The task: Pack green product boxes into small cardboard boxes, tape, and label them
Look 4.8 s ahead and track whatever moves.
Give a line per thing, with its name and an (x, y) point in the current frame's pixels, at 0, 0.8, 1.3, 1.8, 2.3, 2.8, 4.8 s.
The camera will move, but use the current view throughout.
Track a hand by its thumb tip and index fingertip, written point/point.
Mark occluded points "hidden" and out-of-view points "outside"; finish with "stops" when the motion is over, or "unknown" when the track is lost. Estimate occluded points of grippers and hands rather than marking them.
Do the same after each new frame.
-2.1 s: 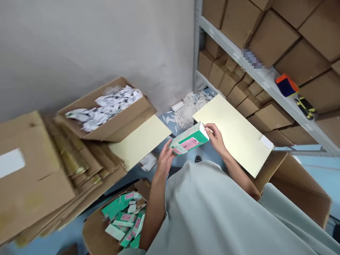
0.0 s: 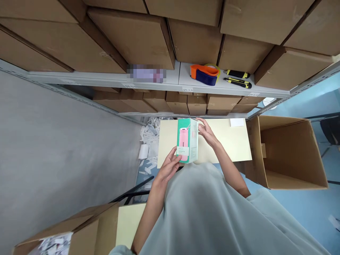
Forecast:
green product box: (187, 140) (178, 142) (175, 143) (172, 145) (174, 143) (173, 141) (168, 139)
left hand: (182, 155)/(182, 146) (170, 158)/(173, 147) (168, 157)/(169, 145) (159, 160)/(168, 149) (167, 159)/(167, 147) (161, 153)/(170, 148) (169, 144)/(168, 138)
right hand: (197, 126)/(195, 120) (181, 131)/(184, 123) (170, 131)/(178, 125) (171, 131)/(175, 122) (170, 130)/(177, 125) (171, 128)/(175, 122) unknown

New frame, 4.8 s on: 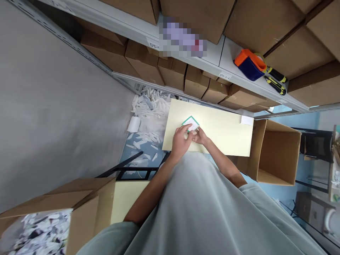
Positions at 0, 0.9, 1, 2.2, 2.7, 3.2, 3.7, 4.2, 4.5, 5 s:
green product box: (191, 125) (180, 114) stops
small cardboard box with white label: hidden hidden hidden outside outside outside (177, 215) (211, 136) (216, 132) (215, 136)
left hand: (195, 132)/(193, 125) (178, 138)/(179, 138) (173, 141)/(174, 140) outside outside outside outside/(157, 243) (190, 141)/(184, 135) (197, 132)/(196, 125) (205, 140)/(198, 130)

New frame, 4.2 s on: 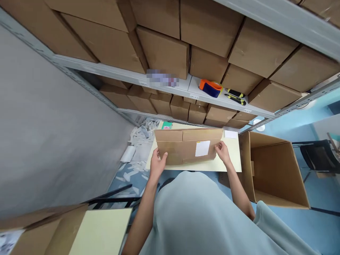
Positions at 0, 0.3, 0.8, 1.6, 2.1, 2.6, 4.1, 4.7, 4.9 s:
small cardboard box with white label: (189, 146) (197, 140) (193, 141) (194, 141) (195, 141) (194, 141) (195, 147) (195, 146) (198, 141)
left hand: (167, 152)/(163, 147) (176, 144)/(176, 139) (181, 149)/(176, 142) (183, 149)/(182, 142) (181, 147)/(182, 138) (179, 144)/(179, 144) (184, 146)/(184, 144) (186, 147)/(186, 144) (188, 142)/(188, 140)
right hand: (215, 146)/(216, 144) (215, 150)/(215, 145) (212, 151)/(212, 150) (206, 151)/(210, 142) (210, 148)/(213, 137) (211, 146)/(209, 147) (212, 149)/(211, 146) (212, 152)/(214, 148) (214, 148)/(215, 144)

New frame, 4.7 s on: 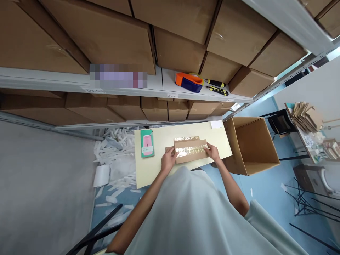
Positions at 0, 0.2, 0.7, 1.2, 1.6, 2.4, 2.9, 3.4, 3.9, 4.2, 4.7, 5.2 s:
small cardboard box with white label: (190, 149) (192, 144) (188, 140) stops
orange and blue tape dispenser: (190, 81) (190, 81) (190, 81) (184, 79) (196, 102) (200, 143) (199, 151) (199, 158) (199, 157) (206, 143) (202, 143) (202, 141)
left hand: (177, 152)/(176, 148) (178, 146)/(177, 142) (180, 121)/(178, 112) (187, 109)/(186, 102) (194, 124)/(192, 120) (194, 148)/(188, 139) (190, 151)/(190, 148) (190, 156)/(188, 158) (180, 152)/(180, 154) (169, 149)/(168, 151) (170, 149)/(170, 150) (177, 144)/(175, 145)
right hand: (205, 148)/(205, 143) (206, 143)/(206, 139) (200, 113)/(199, 102) (188, 89)/(187, 80) (196, 110)/(195, 103) (201, 153)/(196, 147) (200, 163)/(200, 157) (201, 167)/(203, 162) (202, 160)/(207, 160) (207, 147)/(213, 148) (204, 145)/(208, 145) (204, 145)/(208, 144)

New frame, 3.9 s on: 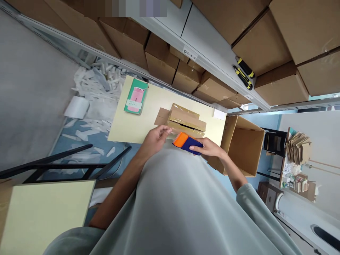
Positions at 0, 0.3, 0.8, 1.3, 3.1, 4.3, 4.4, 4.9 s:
small cardboard box with white label: (184, 121) (184, 121) (184, 121) (181, 120) (192, 125) (190, 129) (190, 129) (191, 126)
orange and blue tape dispenser: (188, 143) (201, 132) (197, 130) (198, 127) hidden (209, 47) (209, 45) (210, 50)
left hand: (168, 128)/(167, 130) (157, 119)/(156, 120) (158, 118)/(158, 119) (169, 117)/(166, 117) (174, 120)/(171, 120) (211, 86)/(215, 73) (207, 94)/(209, 80) (173, 129)/(166, 120)
right hand: (189, 149)/(194, 150) (201, 137)/(206, 140) (198, 134)/(202, 135) (198, 132)/(202, 134) unknown

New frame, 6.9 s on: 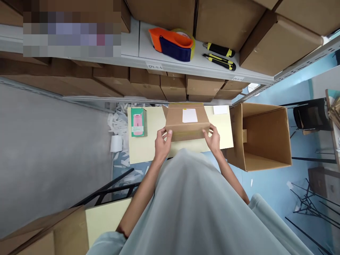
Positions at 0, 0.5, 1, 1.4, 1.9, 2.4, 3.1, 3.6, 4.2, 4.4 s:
small cardboard box with white label: (186, 122) (184, 127) (178, 126) (178, 132) (181, 137) (159, 167) outside outside outside outside
right hand: (203, 130)/(206, 125) (202, 129)/(201, 131) (205, 129)/(201, 127) (198, 131)/(199, 129) (194, 137)/(190, 125) (185, 147)/(176, 134) (81, 248)/(59, 250) outside outside outside

